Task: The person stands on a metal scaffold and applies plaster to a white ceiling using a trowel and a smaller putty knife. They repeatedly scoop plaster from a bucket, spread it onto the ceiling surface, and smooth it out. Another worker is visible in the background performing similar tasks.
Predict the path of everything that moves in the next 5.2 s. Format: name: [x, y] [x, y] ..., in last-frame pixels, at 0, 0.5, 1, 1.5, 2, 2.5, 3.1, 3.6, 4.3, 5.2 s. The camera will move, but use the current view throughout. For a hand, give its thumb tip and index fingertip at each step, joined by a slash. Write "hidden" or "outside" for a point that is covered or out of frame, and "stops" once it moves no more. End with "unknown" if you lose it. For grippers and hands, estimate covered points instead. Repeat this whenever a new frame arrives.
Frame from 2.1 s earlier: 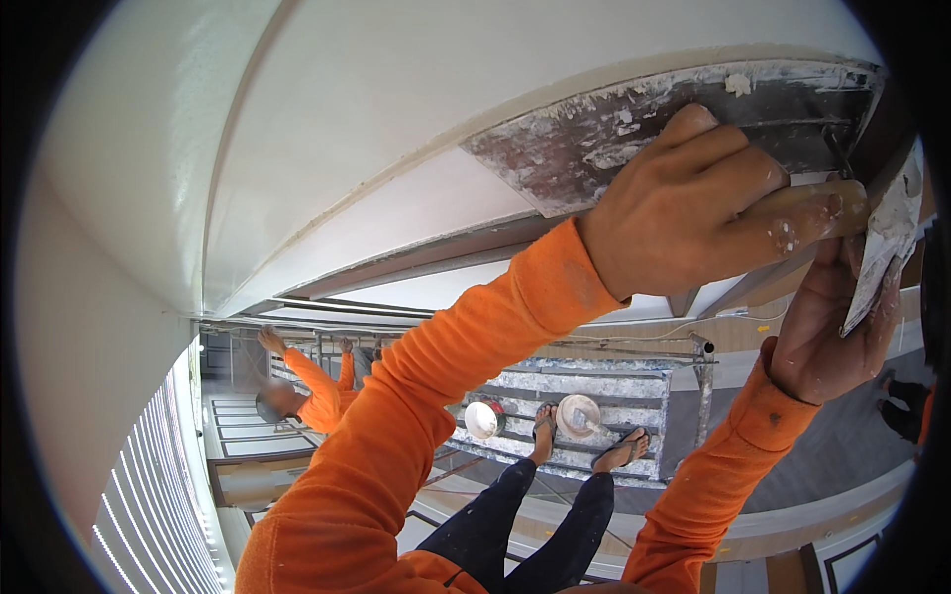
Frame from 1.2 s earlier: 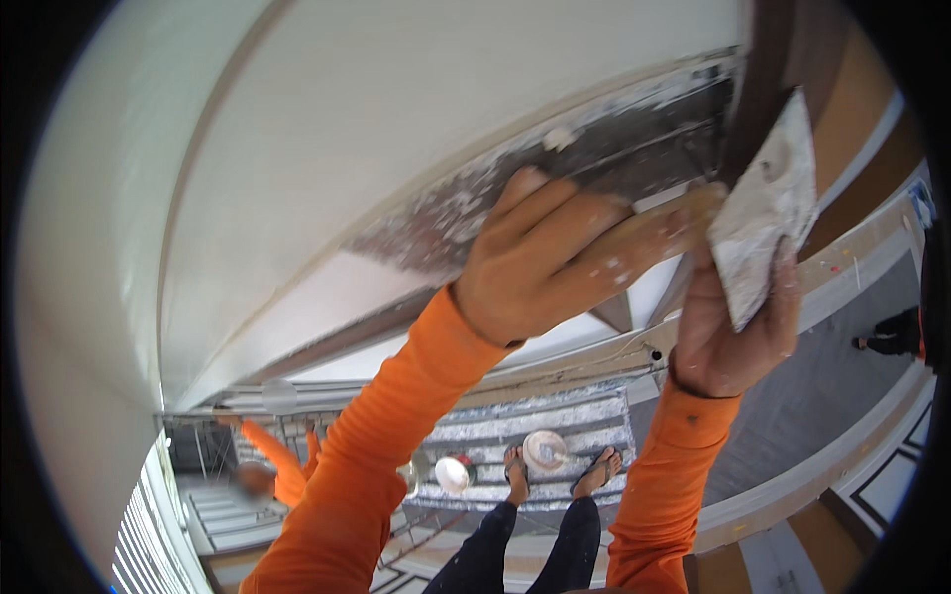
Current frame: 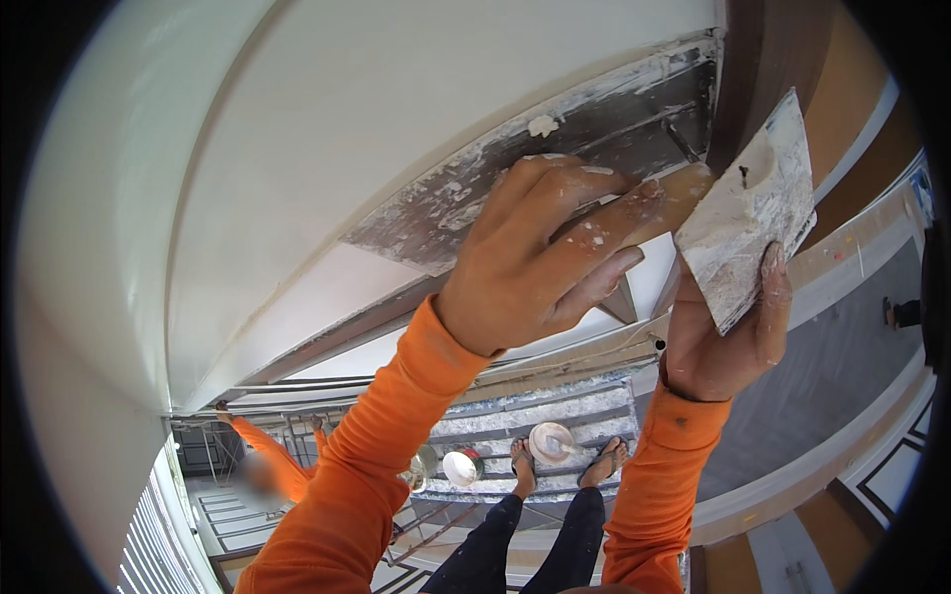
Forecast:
flat rectangular scraper blade: [749, 211] [768, 211] [733, 194] [757, 196] [772, 205] [768, 209] [767, 212] [764, 204] [773, 199] [749, 192]
left hand: [630, 253]/[633, 207] [626, 251]/[494, 222] [545, 226]/[575, 188] [548, 230]/[571, 211] [468, 262]/[484, 249] [467, 258]/[475, 244] [461, 257]/[470, 249] [464, 258]/[477, 242] [473, 262]/[504, 231] [585, 295]/[525, 222]
right hand: [778, 270]/[763, 205] [792, 274]/[775, 203] [768, 261]/[754, 190] [774, 246]/[756, 172] [779, 245]/[768, 169] [781, 267]/[770, 174] [780, 267]/[770, 176] [778, 258]/[764, 173] [783, 244]/[771, 168] [775, 247]/[760, 177]

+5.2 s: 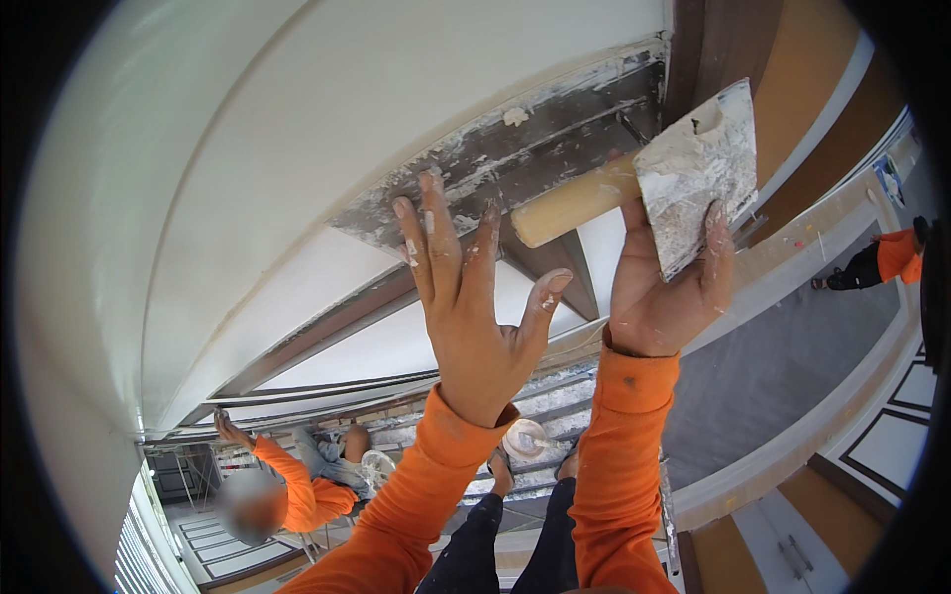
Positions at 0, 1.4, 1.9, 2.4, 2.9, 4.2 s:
large steel trowel with wooden handle: [520, 163] [520, 170] [514, 170] [503, 174] stops
flat rectangular scraper blade: [698, 175] [790, 199] [680, 164] [635, 146] [610, 144] [602, 158]
left hand: [554, 274]/[497, 210] [581, 215]/[563, 178] [584, 207]/[570, 186] [578, 208]/[570, 199] [584, 219]/[553, 204] [588, 238]/[551, 213]
right hand: [724, 220]/[708, 163] [764, 249]/[789, 217] [675, 194]/[687, 145] [659, 182]/[642, 138] [658, 170]/[637, 118] [663, 199]/[643, 125]

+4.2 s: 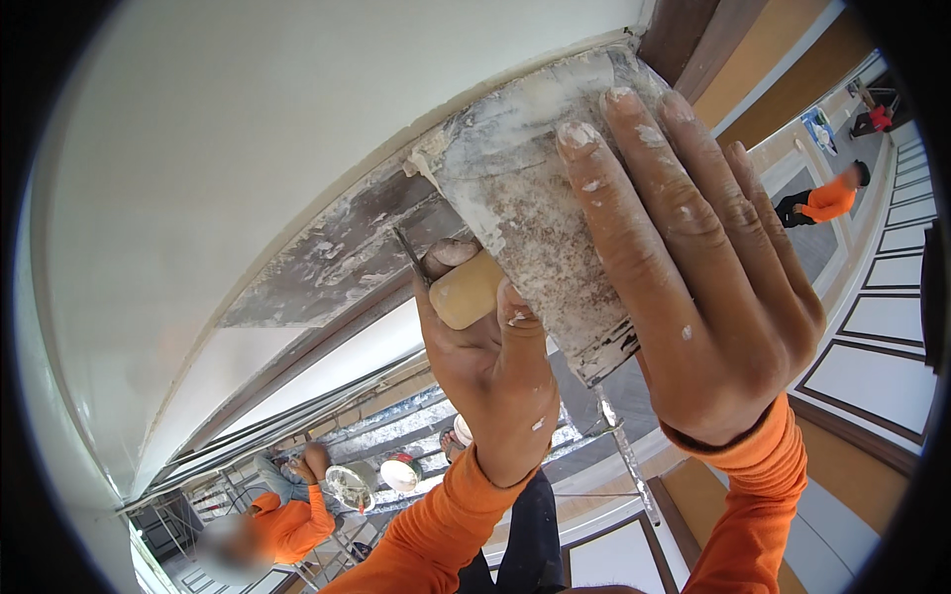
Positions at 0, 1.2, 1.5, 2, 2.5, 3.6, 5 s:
flat rectangular scraper blade: [542, 200] [537, 182] [538, 180] [564, 183] [533, 223] [527, 179] [526, 184]
left hand: [524, 288]/[474, 253] [519, 303]/[455, 261] [526, 293]/[463, 254] [539, 284]/[476, 256] [503, 306]/[452, 263] [504, 289]/[462, 247] [494, 309]/[426, 271]
right hand: [623, 248]/[602, 155] [607, 173]/[581, 90] [607, 166]/[585, 97] [631, 174]/[603, 114] [610, 221]/[584, 135] [602, 174]/[570, 98] [631, 153]/[594, 85]

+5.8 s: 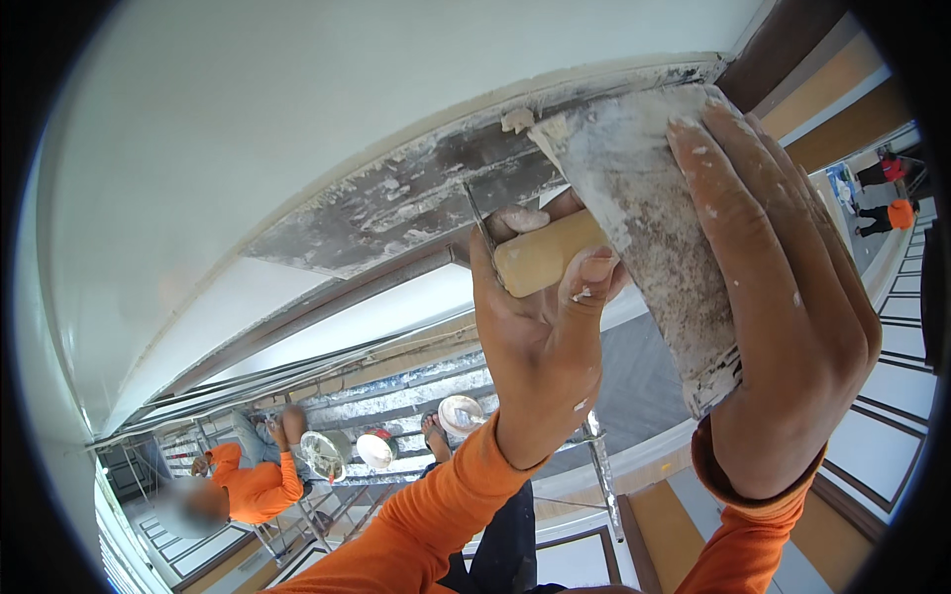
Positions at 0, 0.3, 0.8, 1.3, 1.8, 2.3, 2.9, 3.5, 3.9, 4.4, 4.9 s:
large steel trowel with wooden handle: [475, 171] [457, 177] [478, 171] [481, 167] [491, 160] [494, 159] [492, 158] [490, 153] [482, 150] [476, 156] [488, 155]
flat rectangular scraper blade: [654, 215] [606, 202] [664, 159] [735, 120] [764, 176] [786, 146] [781, 109] [692, 154] [612, 168] [597, 252] [587, 165]
left hand: [599, 279]/[529, 228] [607, 274]/[538, 229] [602, 271]/[540, 221] [621, 267]/[563, 203] [631, 265]/[580, 210] [637, 267]/[576, 206] [637, 264]/[574, 201] [623, 265]/[586, 207] [631, 272]/[552, 200] [628, 276]/[550, 205] [640, 266]/[559, 196]
right hand: [701, 194]/[679, 113] [697, 192]/[675, 119] [738, 191]/[685, 97] [798, 166]/[709, 73] [794, 197]/[726, 113] [806, 161]/[739, 73] [825, 146]/[738, 65] [756, 192]/[644, 89] [679, 215]/[573, 92] [682, 239]/[573, 140] [676, 210]/[543, 104]

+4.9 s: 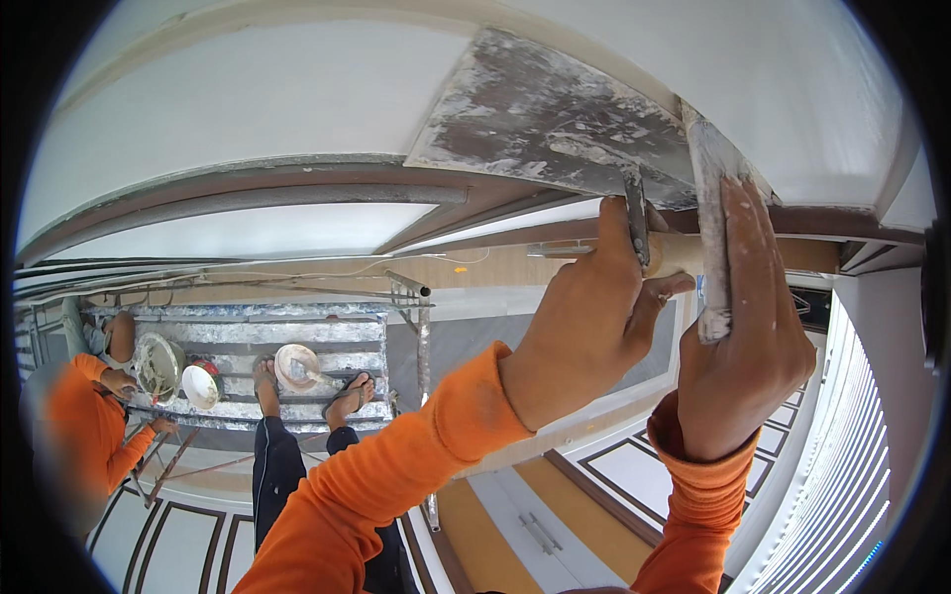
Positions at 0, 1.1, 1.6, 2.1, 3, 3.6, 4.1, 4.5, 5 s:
large steel trowel with wooden handle: [582, 137] [528, 134] [586, 144] [576, 139] [593, 148] [590, 156] [588, 154] [585, 153] [589, 160]
flat rectangular scraper blade: [716, 215] [596, 174] [684, 272] [661, 213] [716, 305] [741, 253] [736, 248] [732, 238] [756, 237]
left hand: [663, 285]/[625, 205] [668, 304]/[640, 208] [663, 294]/[635, 202] [649, 290]/[627, 201] [648, 281]/[627, 210] [665, 275]/[638, 219] [659, 273]/[638, 222] stops
right hand: [736, 267]/[746, 181] [614, 222]/[625, 113] [656, 288]/[685, 201] [659, 246]/[689, 158] [687, 332]/[736, 270] [751, 295]/[769, 246] [752, 292]/[771, 238] [747, 282]/[766, 224] [772, 274]/[780, 215]

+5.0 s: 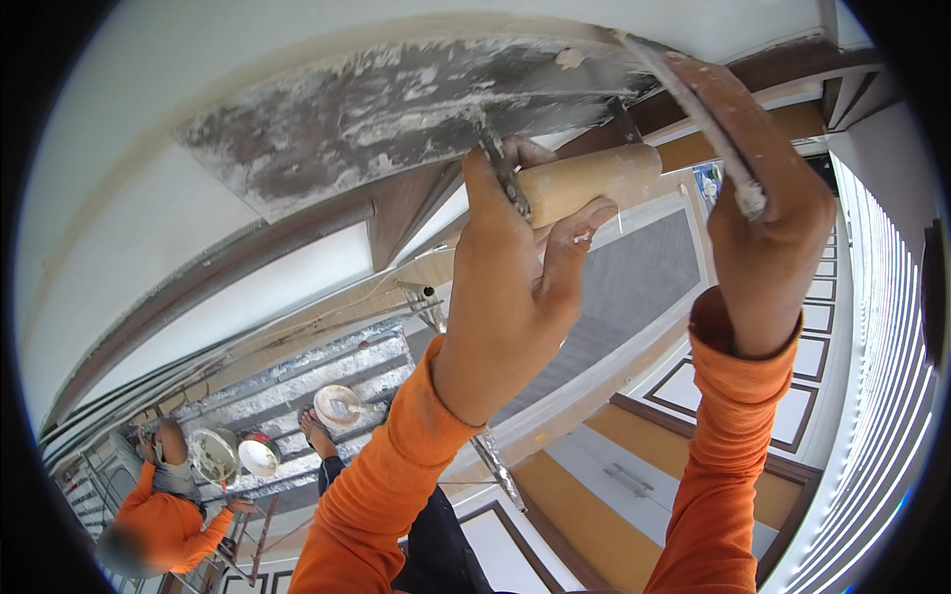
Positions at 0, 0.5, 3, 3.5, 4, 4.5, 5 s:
large steel trowel with wooden handle: [453, 119] [473, 100] hidden hidden [512, 95] [484, 103] [494, 104]
flat rectangular scraper blade: [701, 119] [746, 70] [330, 412] stops
narrow putty knife: [354, 408] [354, 408] hidden hidden [537, 348] [725, 197] [705, 153]
left hand: [585, 212]/[545, 163] [581, 203]/[546, 142] unknown
right hand: [733, 154]/[708, 79] [758, 99]/[756, 67] [359, 411]/[367, 398] [365, 413]/[377, 402] [532, 383]/[530, 365] [705, 266]/[735, 226] [703, 232]/[727, 175]

